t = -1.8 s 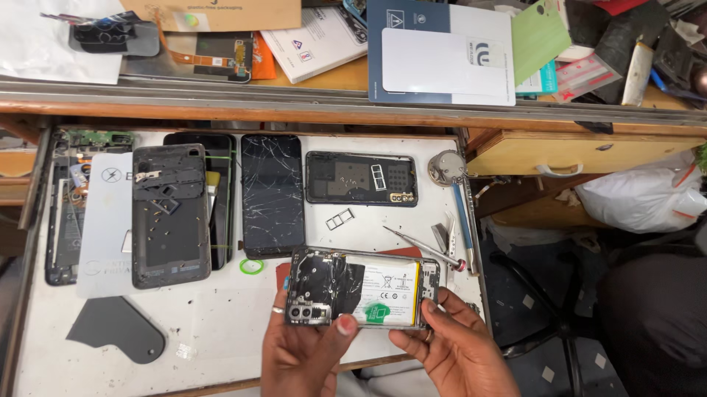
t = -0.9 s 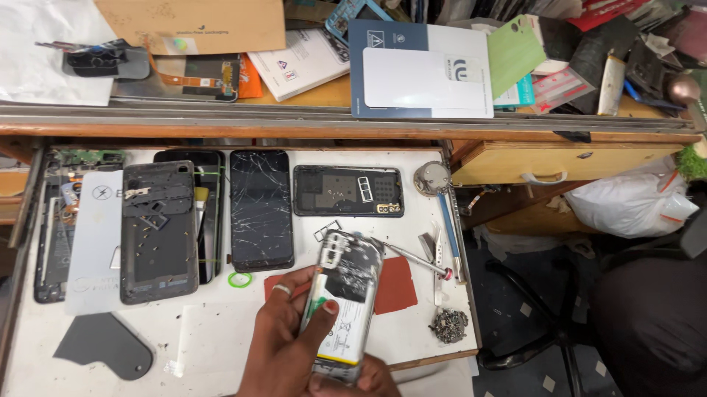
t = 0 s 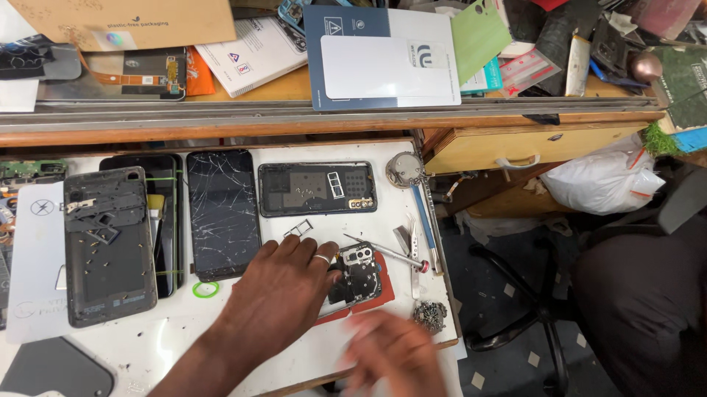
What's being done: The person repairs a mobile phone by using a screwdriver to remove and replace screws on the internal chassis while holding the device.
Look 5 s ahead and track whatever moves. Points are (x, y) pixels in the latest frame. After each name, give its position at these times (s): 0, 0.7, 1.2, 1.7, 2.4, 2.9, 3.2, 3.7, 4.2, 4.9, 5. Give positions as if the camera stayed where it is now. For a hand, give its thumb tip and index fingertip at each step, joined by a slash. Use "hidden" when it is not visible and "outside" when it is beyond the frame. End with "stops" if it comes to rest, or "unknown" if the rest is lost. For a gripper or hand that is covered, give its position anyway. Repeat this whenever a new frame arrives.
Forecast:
silver screwdriver with pink cap: (391, 254) (400, 250) (408, 237) (384, 218) (353, 194) (403, 200) (422, 242) stops
left hand: (336, 277)/(330, 251) (332, 278)/(330, 249) (328, 286)/(352, 264) (337, 300)/(350, 268) (348, 283)/(348, 273) (349, 285)/(349, 270) (341, 291)/(346, 276) (348, 290)/(349, 273) (345, 294)/(349, 273) stops
right hand: (359, 341)/(354, 334) (428, 269)/(434, 253) (419, 244)/(426, 224) (380, 247)/(379, 227) (336, 198)/(345, 188) (395, 195)/(404, 185) (427, 234)/(431, 231) stops

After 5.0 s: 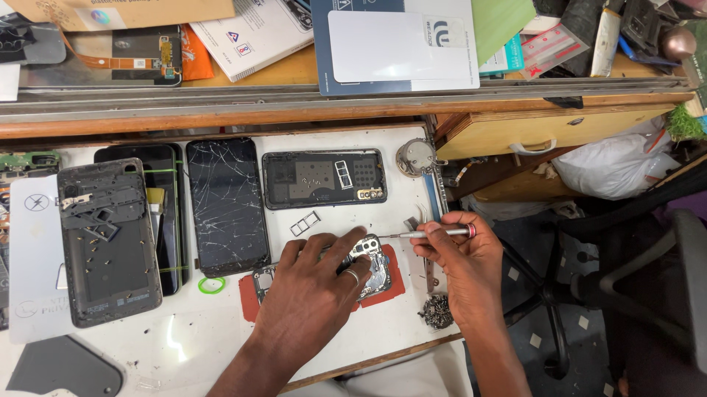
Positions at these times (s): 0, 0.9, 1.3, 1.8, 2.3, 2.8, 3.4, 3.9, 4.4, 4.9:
silver screwdriver with pink cap: (431, 233) (418, 235) (413, 230) (405, 223) (397, 217) (399, 224) (405, 220) (416, 187) (375, 180) (371, 177)
left hand: (352, 288)/(358, 266) (352, 294)/(358, 263) (349, 285)/(356, 263) (353, 288)/(360, 264) (361, 287)/(357, 269) stops
right hand: (434, 226)/(442, 219) (405, 243)/(403, 230) (388, 240)/(390, 236) (381, 231)/(404, 222) (372, 227)/(399, 200) (378, 237)/(397, 213) (395, 233)/(406, 221) (394, 191)/(414, 184) (361, 180)/(373, 174) (358, 175)/(373, 172)

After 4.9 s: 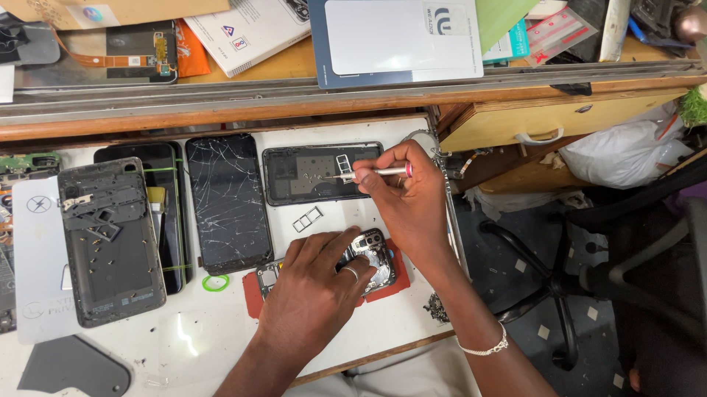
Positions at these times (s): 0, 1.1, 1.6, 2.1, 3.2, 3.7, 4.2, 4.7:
silver screwdriver with pink cap: (373, 173) (428, 243) (421, 243) (429, 251) (420, 254) (426, 250) (434, 233) (433, 233)
left hand: (368, 282)/(362, 269) (357, 265)/(347, 235) (352, 263)/(354, 248) (347, 255)/(350, 246) (347, 254)/(346, 247) stops
right hand: (360, 172)/(375, 169) (425, 238)/(437, 234) (419, 238)/(430, 234) (420, 249)/(433, 242) (412, 252)/(426, 247) (417, 249)/(433, 242) (429, 227)/(441, 225) (427, 229)/(437, 225)

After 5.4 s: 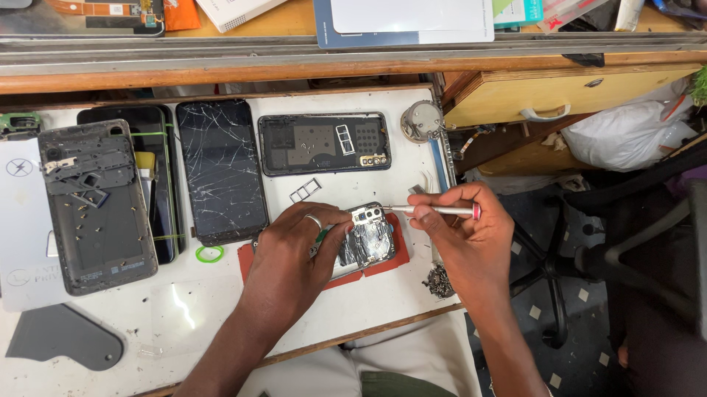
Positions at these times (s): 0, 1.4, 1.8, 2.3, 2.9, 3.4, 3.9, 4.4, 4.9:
silver screwdriver with pink cap: (433, 210) (372, 197) (375, 190) (386, 185) (384, 193) (397, 194) (387, 191) (432, 211) (417, 221)
right hand: (422, 210)/(437, 201) (364, 211)/(362, 189) (357, 195)/(359, 170) (366, 193)/(395, 179) (374, 207)/(385, 193) (371, 197)/(403, 190) (373, 198)/(394, 185) (404, 212)/(427, 203) (394, 220)/(417, 215)

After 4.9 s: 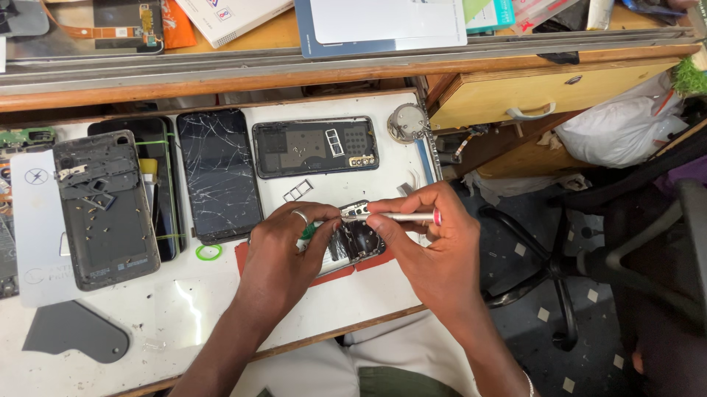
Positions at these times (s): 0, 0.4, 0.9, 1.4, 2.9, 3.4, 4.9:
silver screwdriver with pink cap: (398, 217) (407, 212) (404, 209) (402, 209) (402, 211) (406, 208) (340, 196)
right hand: (376, 218)/(398, 212) (391, 213)/(414, 206) (391, 206)/(408, 201) (390, 207)/(408, 200) (390, 209)/(408, 201) (393, 206)/(413, 199) (327, 211)/(343, 188)

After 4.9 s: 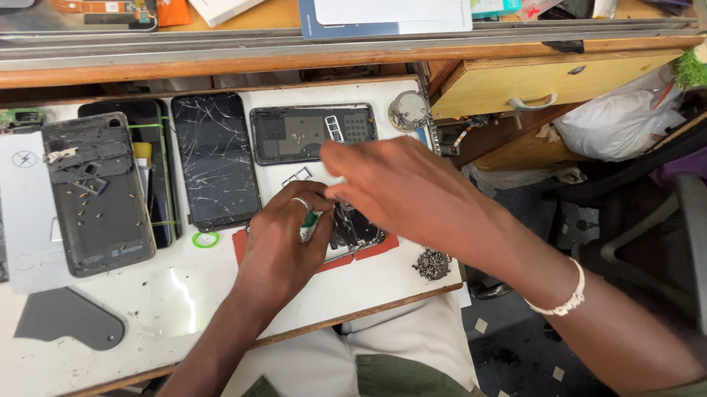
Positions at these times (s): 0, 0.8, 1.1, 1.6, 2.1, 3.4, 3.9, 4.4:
silver screwdriver with pink cap: (341, 182) (348, 175) (344, 182) (345, 178) (355, 183) (399, 197) (398, 197) (394, 202)
right hand: (328, 198)/(345, 174) (329, 193)/(341, 158) (325, 201)/(344, 183) (328, 193)/(348, 169) (342, 194)/(356, 178) (385, 197)/(405, 187) (384, 197)/(405, 186) (374, 205)/(393, 188)

